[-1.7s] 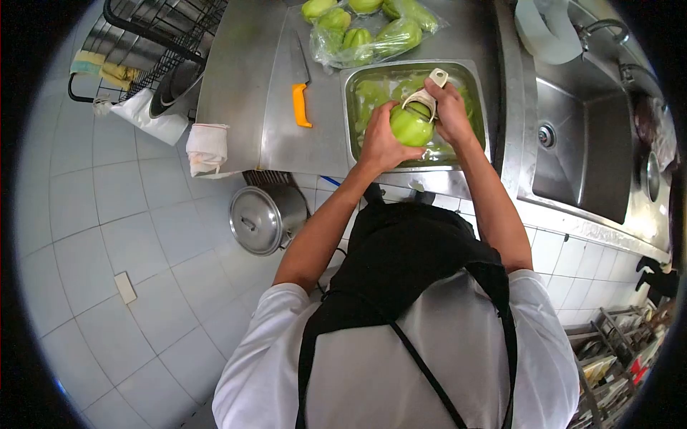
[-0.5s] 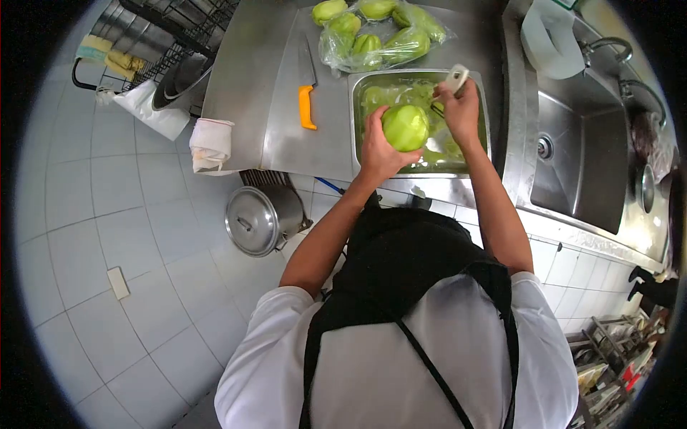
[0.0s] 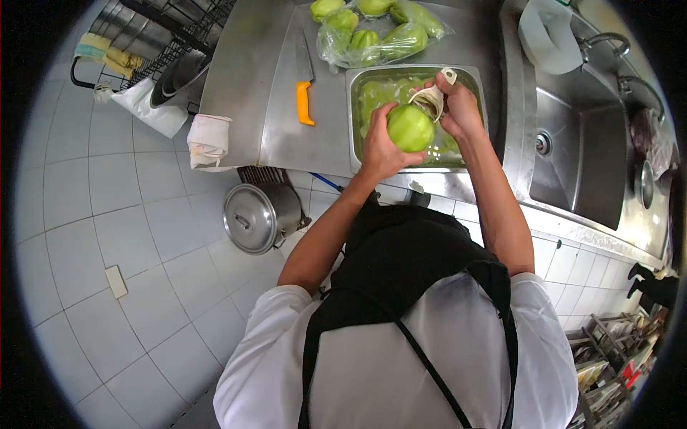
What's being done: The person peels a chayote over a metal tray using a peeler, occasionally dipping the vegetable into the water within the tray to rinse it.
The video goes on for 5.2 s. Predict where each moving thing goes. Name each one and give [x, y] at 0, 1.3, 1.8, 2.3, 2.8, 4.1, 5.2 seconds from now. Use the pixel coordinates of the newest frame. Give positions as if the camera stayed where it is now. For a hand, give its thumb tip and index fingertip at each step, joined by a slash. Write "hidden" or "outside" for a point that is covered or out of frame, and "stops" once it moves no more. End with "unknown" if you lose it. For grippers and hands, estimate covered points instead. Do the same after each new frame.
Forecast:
green chayote: [410, 128] [422, 129] [425, 124] [398, 116] [403, 122] [404, 132] [409, 131]
white Y-shaped peeler: [435, 91] [448, 98] [450, 91] [447, 95] [436, 100] [425, 99] [443, 97]
left hand: [424, 151]/[394, 104] [432, 155]/[401, 105] [426, 142]/[397, 104] [361, 98]/[380, 95] [378, 102]/[401, 98] [383, 109]/[403, 106] [393, 116]/[401, 106]
right hand: [439, 75]/[430, 79] [445, 91]/[437, 93] [442, 88]/[438, 90] [430, 91]/[440, 89] [435, 90]/[438, 83] [420, 89]/[422, 82] [443, 83]/[441, 81]

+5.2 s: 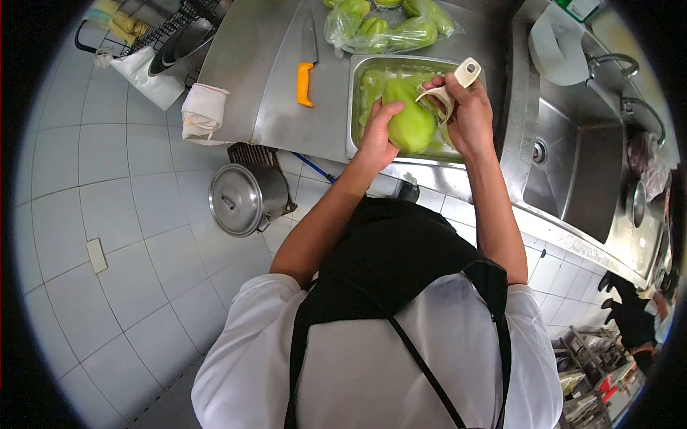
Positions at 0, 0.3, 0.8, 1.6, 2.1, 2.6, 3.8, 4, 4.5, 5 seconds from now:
green chayote: [410, 119] [401, 116] [407, 113] [409, 123] [389, 122] [404, 118] [389, 101] [394, 106] [404, 97] [382, 95]
white Y-shaped peeler: [450, 88] [468, 95] [458, 98] [436, 90] [449, 80] [433, 85] [442, 91] [453, 104] [444, 129] [444, 110]
left hand: [396, 103]/[405, 94] [376, 97]/[400, 91] [380, 93]/[405, 90] [403, 116]/[408, 96] [366, 108]/[390, 100] [388, 106]/[408, 99] [362, 89]/[390, 81] [367, 90]/[398, 86] [360, 64]/[401, 70] [344, 73]/[385, 71]
right hand: [451, 75]/[449, 72] [470, 80]/[467, 79] [464, 84]/[457, 83] [437, 79]/[438, 73] [448, 68]/[448, 67] [432, 73]/[432, 70] [448, 76]/[439, 78] [456, 80]/[445, 84] [433, 97]/[427, 104] [447, 95]/[438, 96]

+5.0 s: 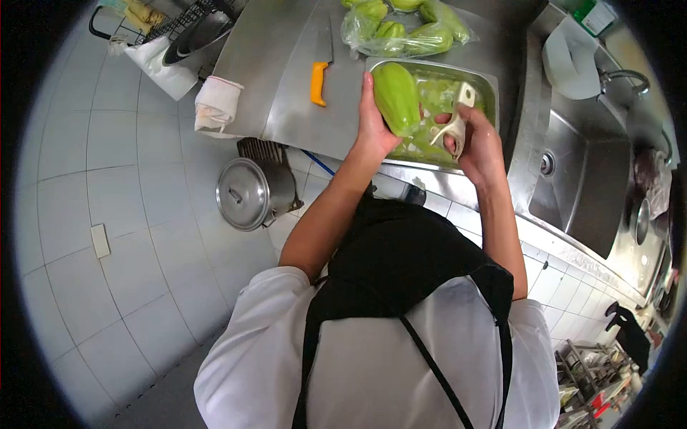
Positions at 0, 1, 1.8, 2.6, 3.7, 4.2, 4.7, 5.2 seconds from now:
green chayote: [396, 99] [413, 113] [417, 116] [413, 133] [412, 132] [406, 112] [413, 112] [413, 126]
white Y-shaped peeler: [457, 118] [445, 107] [443, 109] [452, 84] [467, 81] [444, 105] [436, 106] [446, 74]
left hand: [360, 75]/[400, 76] [388, 86]/[417, 86] [397, 96]/[420, 94] [397, 115]/[420, 114] [386, 107]/[421, 111] [379, 88]/[416, 88] [388, 88]/[420, 91] [393, 105]/[419, 106]
right hand: [461, 103]/[452, 103] [451, 98]/[445, 89] [448, 97]/[448, 90] [442, 78]/[452, 77] [455, 79]/[470, 78] [448, 90]/[456, 85] [439, 95]/[449, 85] [444, 64]/[456, 60]

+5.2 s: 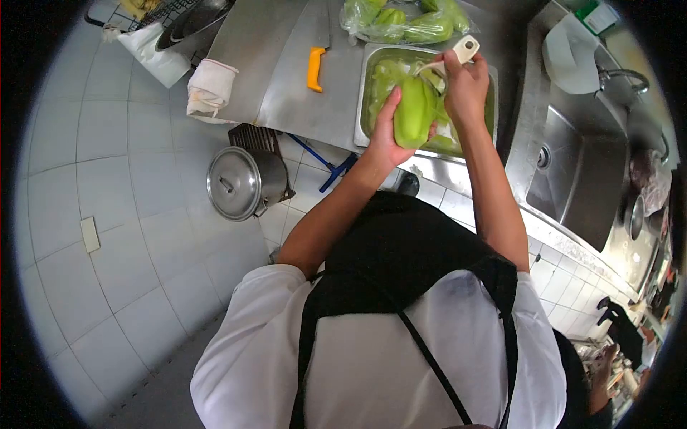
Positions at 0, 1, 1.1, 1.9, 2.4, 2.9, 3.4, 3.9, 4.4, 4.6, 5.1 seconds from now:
green chayote: [414, 112] [410, 93] [410, 93] [415, 101] [419, 108] [422, 99] [426, 99] [427, 110] [416, 107] [424, 107] [412, 112]
white Y-shaped peeler: [449, 61] [439, 87] [438, 87] [451, 60] [444, 68] [452, 76] [454, 73] [470, 69] [476, 66] [460, 71] [454, 78]
left hand: [395, 90]/[421, 92] [380, 68]/[417, 72] [382, 68]/[416, 72] [397, 89]/[421, 91] [406, 88]/[431, 89] [418, 95]/[435, 87] [419, 106]/[436, 87] [410, 127]/[434, 103] [410, 116]/[424, 94] [423, 122]/[429, 89] [412, 132]/[411, 87]
right hand: [448, 50]/[460, 48] [441, 77]/[450, 65] [439, 77]/[449, 65] [448, 50]/[463, 40] [445, 56]/[454, 52] [450, 67]/[461, 57] [450, 67]/[465, 55] [462, 70]/[477, 60] [476, 51]/[481, 50] [462, 55]/[465, 55] [453, 81]/[464, 73]

